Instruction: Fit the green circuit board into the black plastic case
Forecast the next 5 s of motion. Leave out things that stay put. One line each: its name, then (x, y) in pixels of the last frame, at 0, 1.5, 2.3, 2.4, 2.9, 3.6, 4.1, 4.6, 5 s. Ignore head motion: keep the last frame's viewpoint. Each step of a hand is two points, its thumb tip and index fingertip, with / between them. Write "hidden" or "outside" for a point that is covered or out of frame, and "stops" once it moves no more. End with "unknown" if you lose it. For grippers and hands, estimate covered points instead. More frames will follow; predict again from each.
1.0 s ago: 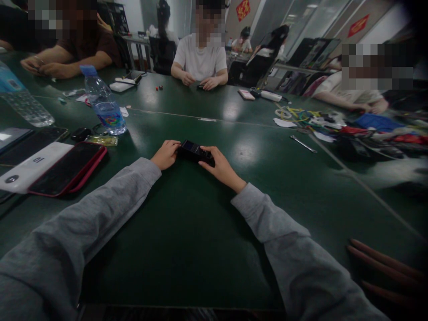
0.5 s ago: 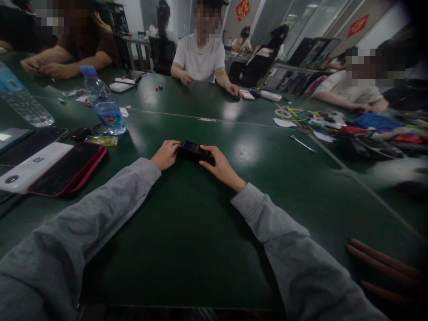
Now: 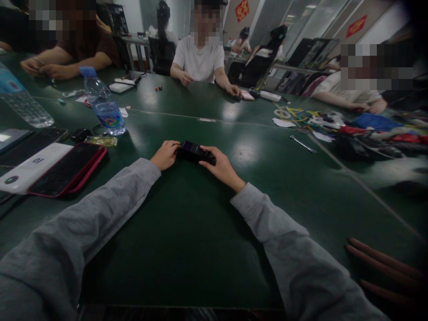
black plastic case: (197, 152) (209, 137) (219, 144) (219, 144) (218, 144) (208, 137) (200, 144) (197, 153) (196, 152)
right hand: (201, 162)/(199, 148) (212, 146)/(215, 133) (222, 151)/(224, 140) (222, 151)/(224, 140) (222, 151)/(224, 140) (211, 146)/(214, 133) (204, 153)/(205, 138) (201, 163)/(200, 150) (200, 163)/(200, 149)

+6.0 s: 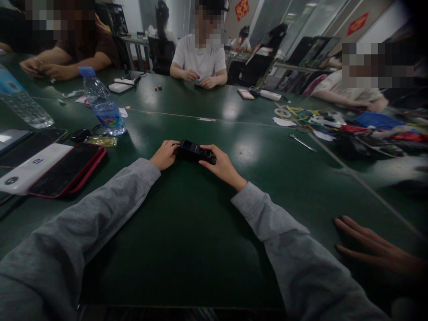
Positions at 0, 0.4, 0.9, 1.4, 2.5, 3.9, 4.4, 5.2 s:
black plastic case: (197, 152) (197, 150) (199, 146) (223, 136) (222, 142) (199, 145) (195, 152) (194, 153)
right hand: (201, 162)/(200, 148) (201, 160)/(200, 145) (203, 156)/(203, 140) (224, 145)/(229, 134) (222, 148)/(223, 135) (206, 152)/(199, 140) (202, 162)/(195, 150) (199, 163)/(195, 150)

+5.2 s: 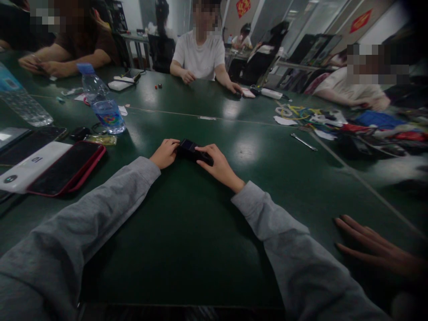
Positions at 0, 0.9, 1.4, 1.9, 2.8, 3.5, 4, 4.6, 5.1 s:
black plastic case: (195, 152) (196, 152) (196, 151) (197, 152) (197, 147) (223, 138) (224, 141) (223, 142) (227, 133)
right hand: (199, 161)/(195, 149) (198, 162)/(199, 146) (198, 162)/(199, 145) (198, 162)/(199, 145) (200, 156)/(202, 140) (224, 145)/(230, 133) (225, 148)/(230, 136) (225, 148)/(230, 136) (226, 141)/(234, 129)

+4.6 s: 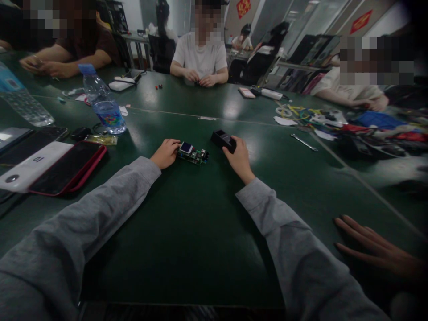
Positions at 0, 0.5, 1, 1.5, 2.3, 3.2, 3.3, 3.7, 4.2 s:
black plastic case: (223, 142) (227, 133) (197, 145) (194, 152) (194, 153) (196, 152) (196, 152) (197, 151) (198, 149)
right hand: (225, 148)/(230, 136) (226, 141)/(234, 129) (200, 154)/(200, 137) (198, 164)/(198, 149) (198, 164)/(198, 148) (199, 162)/(200, 147) (199, 162)/(200, 147) (199, 162)/(200, 147) (200, 158)/(203, 142)

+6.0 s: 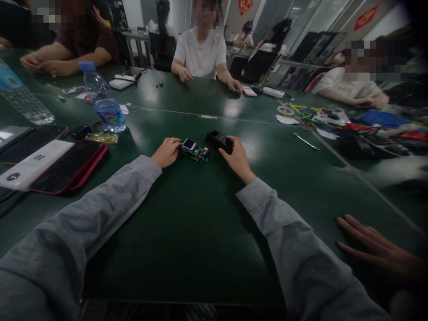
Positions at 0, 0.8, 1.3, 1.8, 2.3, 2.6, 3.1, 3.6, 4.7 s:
black plastic case: (220, 142) (208, 134) (196, 151) (196, 151) (197, 151) (198, 149) (198, 148) (199, 146) (220, 135)
right hand: (221, 150)/(225, 137) (209, 144)/(215, 128) (200, 162)/(200, 147) (200, 162)/(200, 147) (200, 162)/(201, 146) (201, 161)/(201, 145) (201, 159)/(201, 142) (203, 157)/(203, 140) (221, 145)/(226, 131)

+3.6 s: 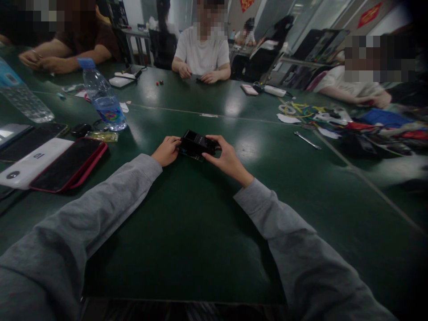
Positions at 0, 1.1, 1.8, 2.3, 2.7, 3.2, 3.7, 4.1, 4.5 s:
black plastic case: (200, 144) (221, 133) (223, 141) (219, 136) (197, 150) (196, 151) (197, 150) stops
right hand: (204, 155)/(204, 138) (222, 144)/(227, 129) (225, 149)/(228, 136) (219, 145)/(224, 131) (201, 160)/(201, 144) (201, 162)/(200, 145) (200, 162)/(200, 144) stops

